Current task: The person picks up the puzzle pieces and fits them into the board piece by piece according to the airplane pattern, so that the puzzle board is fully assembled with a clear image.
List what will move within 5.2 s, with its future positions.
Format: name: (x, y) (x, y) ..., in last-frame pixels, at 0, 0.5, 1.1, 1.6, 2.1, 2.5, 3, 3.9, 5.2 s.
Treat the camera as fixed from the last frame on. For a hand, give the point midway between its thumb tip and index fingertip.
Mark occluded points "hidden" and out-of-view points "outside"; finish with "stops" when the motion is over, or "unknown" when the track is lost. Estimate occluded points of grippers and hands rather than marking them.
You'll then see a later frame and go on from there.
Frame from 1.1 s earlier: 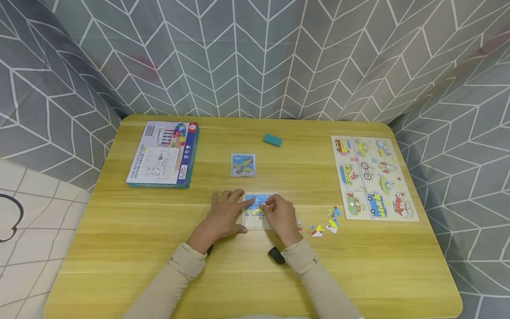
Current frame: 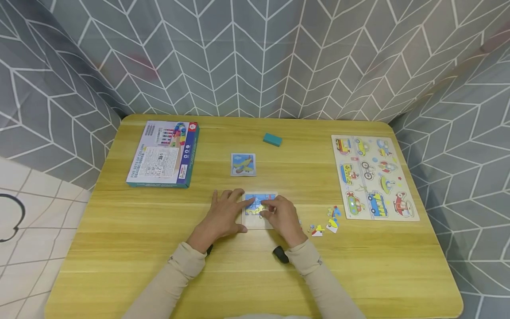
blue, yellow and red jigsaw piece: (335, 212) (335, 212) (335, 212) (336, 211) (337, 211) (338, 211) (335, 210) (297, 210) (269, 205)
right hand: (258, 210) (257, 211) (261, 210) (305, 202) (332, 210) (335, 213) (333, 213) (297, 206) (271, 208)

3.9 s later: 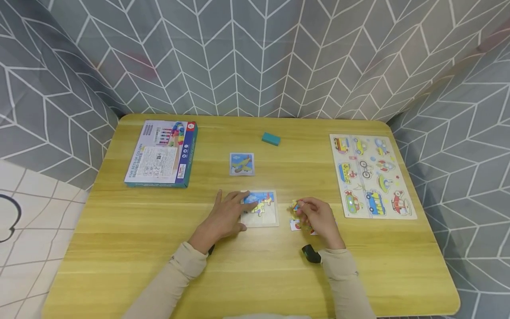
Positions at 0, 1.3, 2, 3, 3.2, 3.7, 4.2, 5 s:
blue, yellow and red jigsaw piece: (296, 209) (268, 205) stops
right hand: (296, 205) (270, 207) (270, 207) (271, 207) (276, 205) (294, 216) (289, 225) (289, 225)

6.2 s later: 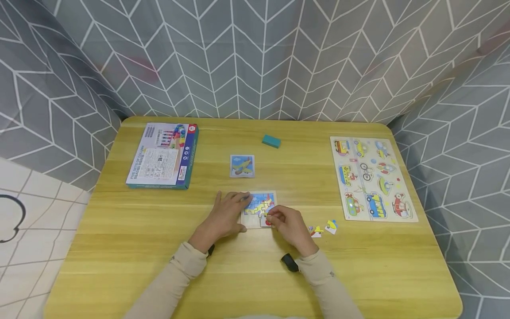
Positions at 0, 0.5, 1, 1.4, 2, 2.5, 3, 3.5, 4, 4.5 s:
white and red jigsaw piece: (266, 221) (253, 218) stops
right hand: (265, 218) (251, 216) (249, 217) (249, 217) (247, 219) (246, 221) (249, 219) (297, 217) (320, 226) (316, 232)

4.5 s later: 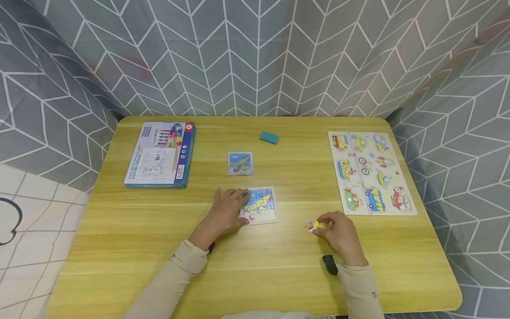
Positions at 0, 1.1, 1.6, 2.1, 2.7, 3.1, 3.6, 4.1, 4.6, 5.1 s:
yellow, white and red jigsaw piece: (314, 226) (269, 217) (258, 214) stops
white, yellow and blue jigsaw piece: (331, 222) (331, 222) (331, 222) (331, 222) (331, 222) (331, 222) (331, 222) (334, 218) (335, 218) (319, 220)
right hand: (315, 228) (272, 215) (261, 211) (259, 212) (258, 214) (258, 214) (277, 211) (324, 214) (333, 219) (318, 220)

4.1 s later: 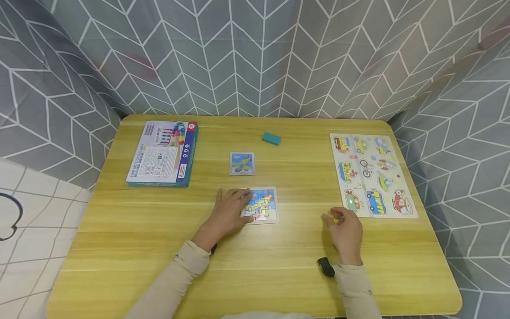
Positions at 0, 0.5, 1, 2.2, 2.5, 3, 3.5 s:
white, yellow and blue jigsaw piece: (335, 220) (336, 219) (321, 221) (270, 213) (269, 214) (269, 215) hidden
right hand: (325, 215) (334, 221) (319, 221) (270, 209) (269, 209) (266, 213) unknown

